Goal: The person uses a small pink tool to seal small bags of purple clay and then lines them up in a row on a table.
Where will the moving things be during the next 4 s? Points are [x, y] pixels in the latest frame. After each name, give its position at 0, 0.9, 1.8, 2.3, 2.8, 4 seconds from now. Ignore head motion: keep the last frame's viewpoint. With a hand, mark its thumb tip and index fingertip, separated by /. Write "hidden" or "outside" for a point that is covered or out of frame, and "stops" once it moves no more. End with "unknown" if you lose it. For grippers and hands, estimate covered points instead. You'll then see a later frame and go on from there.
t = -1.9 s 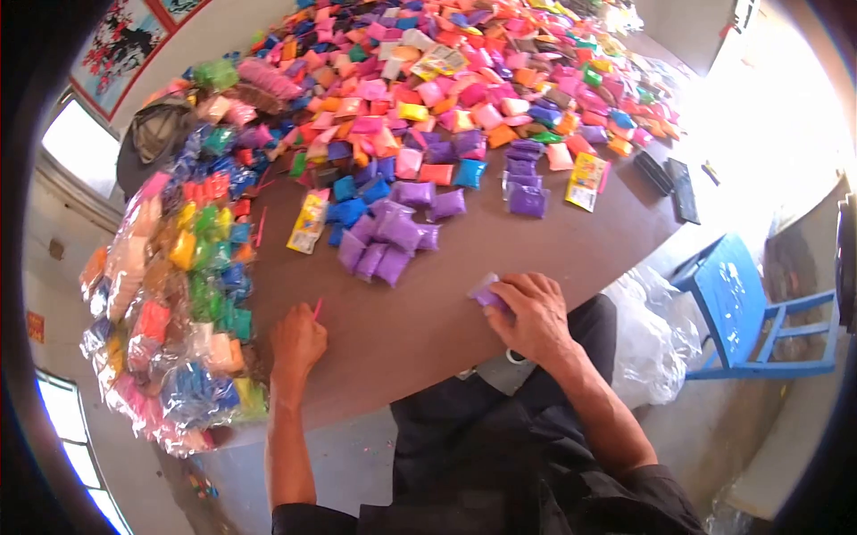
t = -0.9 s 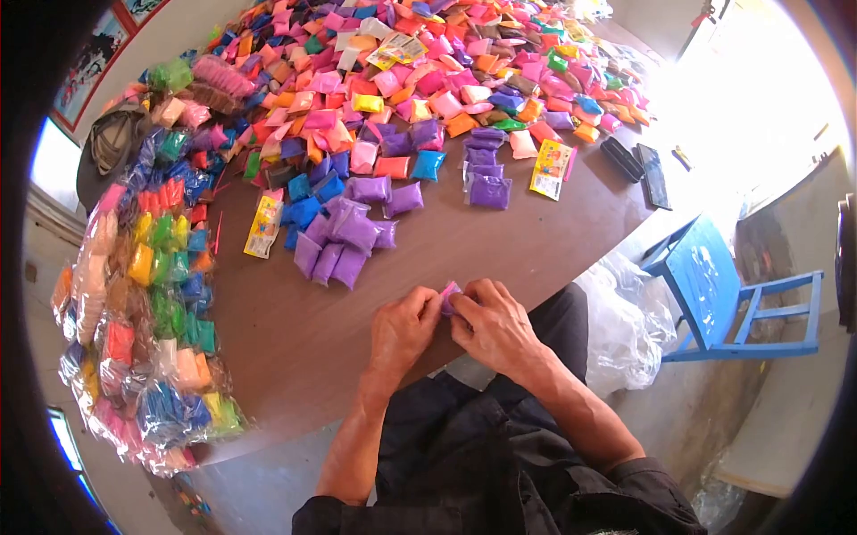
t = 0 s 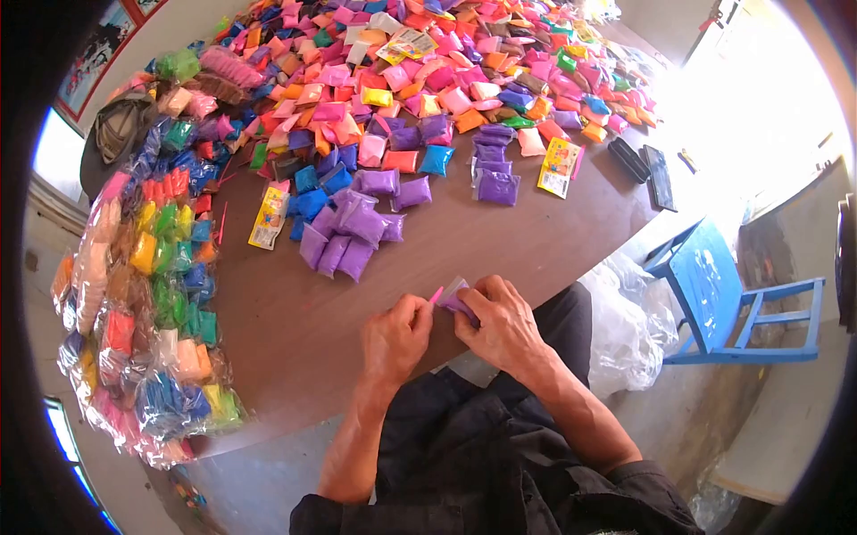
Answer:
small pink plastic tool: [435, 297] [428, 304] [447, 299] [471, 281] [494, 284] [455, 309]
small bag of purple clay: [457, 300] [462, 305] [471, 302] [472, 301] [475, 302] [462, 308]
left hand: [428, 305]/[421, 308] [421, 308]/[415, 316] [435, 309]/[431, 313] [445, 290]/[438, 300] [463, 296]/[452, 308] [438, 323]/[431, 327]
right hand: [462, 313]/[465, 301] [463, 327]/[470, 294] [489, 296]/[492, 292] [491, 294]/[493, 295] [491, 296]/[494, 297] [470, 320]/[463, 300]

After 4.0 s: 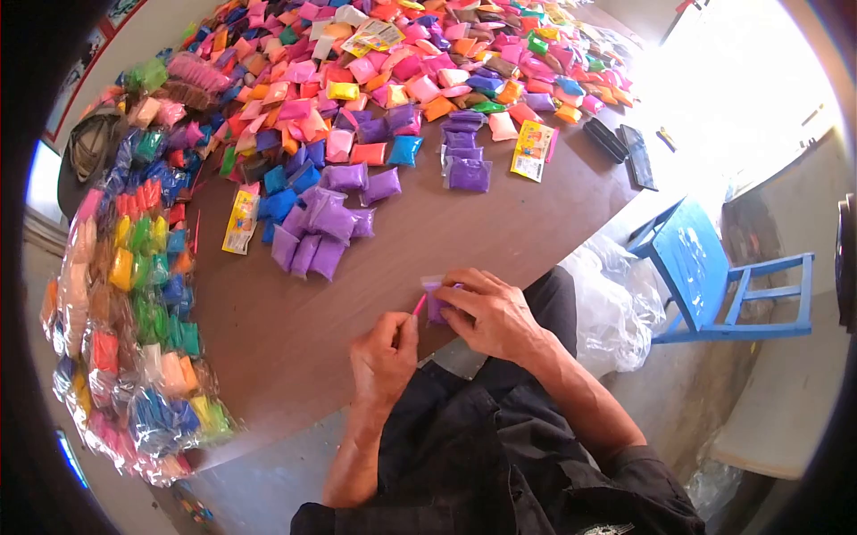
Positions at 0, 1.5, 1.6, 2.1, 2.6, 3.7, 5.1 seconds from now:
small pink plastic tool: [419, 306] [374, 323] [370, 322] [370, 322] [370, 322] [340, 333] [354, 322]
small bag of purple clay: [438, 301] [440, 305] [438, 306] [459, 278] [488, 235] stops
small bag of purple clay: [382, 186] [382, 186] [382, 186] [382, 186] [382, 186] [378, 187] [428, 304]
left hand: [414, 318]/[408, 323] [374, 320]/[360, 310] [397, 324]/[382, 310] [458, 308]/[448, 302] [415, 318]/[406, 300] [363, 333]/[357, 327] [360, 335]/[362, 332]
right hand: [447, 313]/[438, 293] [440, 320]/[450, 287] [439, 321]/[450, 287] [466, 296]/[468, 275] [499, 258]/[496, 239] [396, 207]/[378, 184] [438, 326]/[425, 308]

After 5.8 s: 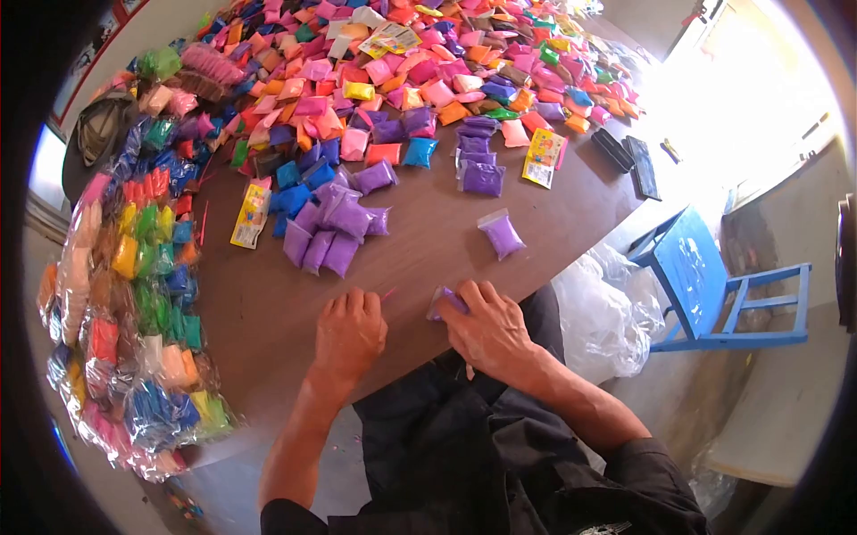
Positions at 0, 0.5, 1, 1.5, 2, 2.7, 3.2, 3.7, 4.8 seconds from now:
small pink plastic tool: [386, 297] [443, 288] [445, 284] [439, 288] [431, 276] [428, 281] [437, 288] [433, 277] [447, 285]
left hand: [371, 313]/[368, 310] [431, 301]/[424, 303] [433, 296]/[419, 305] [427, 298]/[416, 306] [423, 287]/[411, 296] [420, 292]/[409, 301] [425, 294]/[416, 307] [420, 285]/[409, 295] [436, 296]/[424, 304]

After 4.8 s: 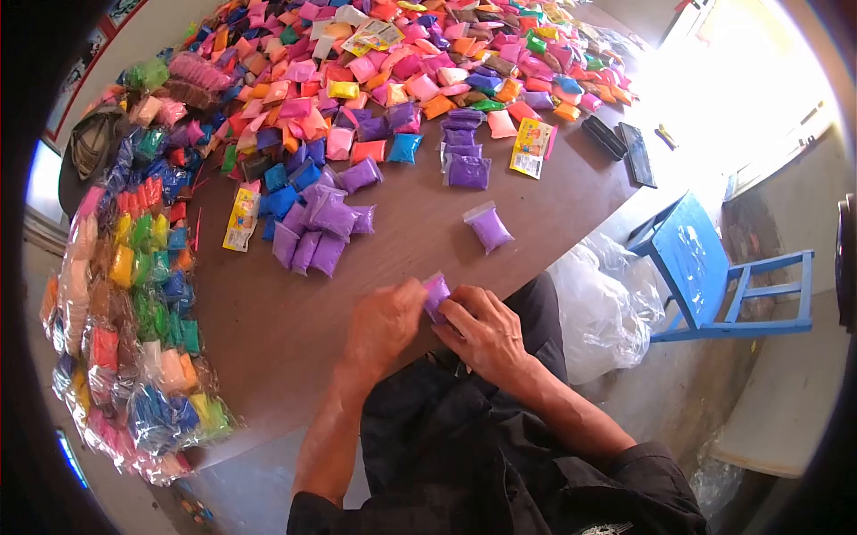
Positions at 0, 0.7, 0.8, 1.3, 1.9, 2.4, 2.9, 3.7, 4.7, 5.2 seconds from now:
small pink plastic tool: [428, 282] [419, 274] [417, 273] [417, 281] [383, 291] [381, 287] [381, 285] [338, 280] [433, 294] [442, 288]
small bag of purple clay: [438, 297] [434, 296] [436, 295] [436, 295] [456, 293] [488, 227] stops
small bag of purple clay: [333, 215] [333, 215] [333, 215] [333, 215] [333, 215] [333, 215] [333, 215] [328, 218] [451, 290] [456, 290]
left hand: [423, 293]/[412, 301] [415, 283]/[405, 294] [412, 284]/[402, 292] [409, 290]/[399, 298] [379, 304]/[373, 314] [377, 300]/[373, 309] [377, 298]/[374, 308] [336, 293]/[344, 305] [422, 308]/[419, 304] [431, 297]/[422, 302]
right hand: [439, 326]/[442, 307] [441, 316]/[439, 300] [442, 315]/[439, 299] [442, 313]/[440, 301] [460, 317]/[458, 292] [530, 230]/[523, 210] [537, 233]/[526, 211] [335, 237]/[329, 209] [456, 314]/[451, 291] [455, 316]/[450, 294]

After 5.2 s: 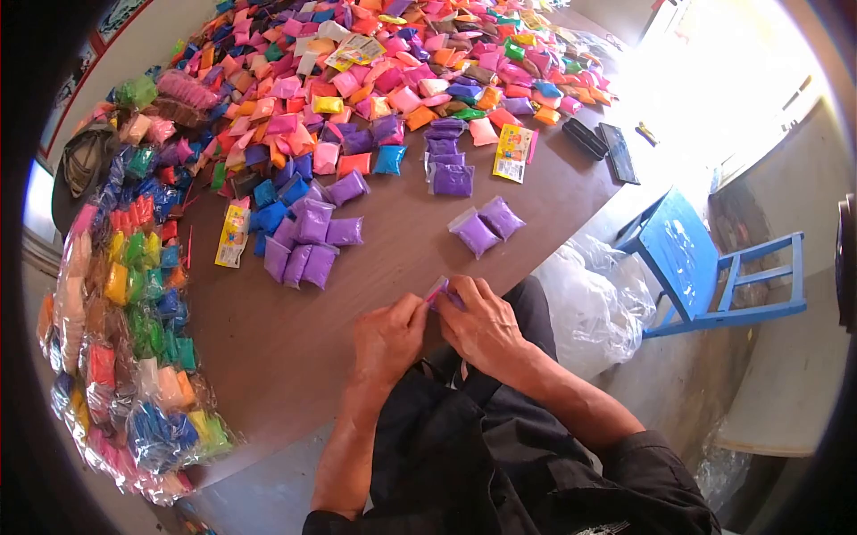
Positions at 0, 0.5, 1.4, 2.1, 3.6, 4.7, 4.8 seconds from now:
small pink plastic tool: [433, 294] [435, 277] [425, 301] [445, 297] [436, 310] [413, 301] [404, 296]
left hand: [422, 304]/[414, 310] [427, 283]/[416, 293] [419, 313]/[412, 320] [432, 302]/[421, 314] [427, 319]/[418, 326] [411, 314]/[403, 323] [402, 309]/[394, 318]
right hand: [446, 321]/[440, 300] [446, 323]/[439, 301] [448, 331]/[447, 303] [456, 333]/[453, 314] [462, 332]/[453, 311] [444, 324]/[447, 309] [443, 324]/[445, 309]

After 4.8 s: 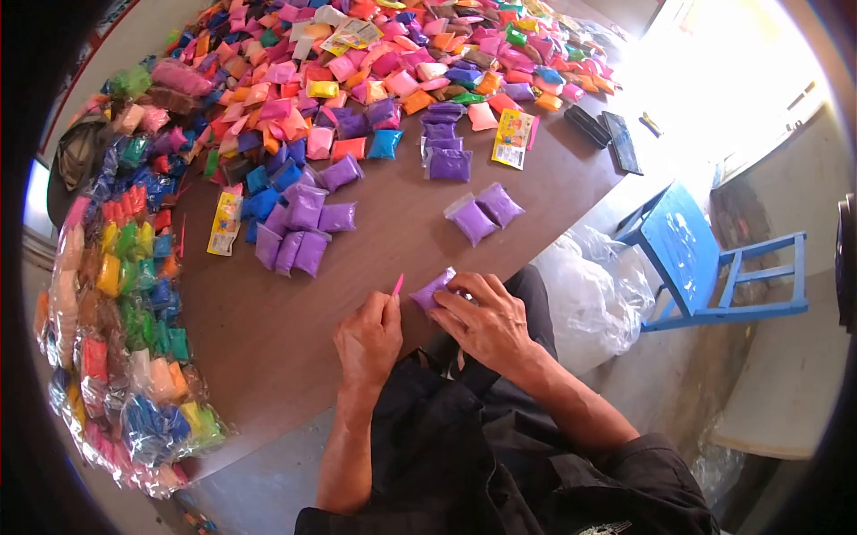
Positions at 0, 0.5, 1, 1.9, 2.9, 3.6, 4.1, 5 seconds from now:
small pink plastic tool: [398, 285] [421, 307] [396, 291] [429, 286] [353, 303] stops
small bag of purple clay: [433, 292] [434, 289] [435, 292] [437, 294] [440, 291] [502, 198] [498, 194] [493, 191]
left hand: [395, 298]/[387, 307] [417, 318]/[408, 330] [397, 307]/[390, 315] [420, 297]/[412, 306] [351, 312]/[348, 323] stops
right hand: [438, 314]/[440, 299] [439, 312]/[440, 297] [439, 313]/[441, 297] [448, 317]/[438, 301] [434, 325]/[438, 294] [508, 229]/[514, 205] [507, 220]/[510, 194] [497, 222]/[500, 192]

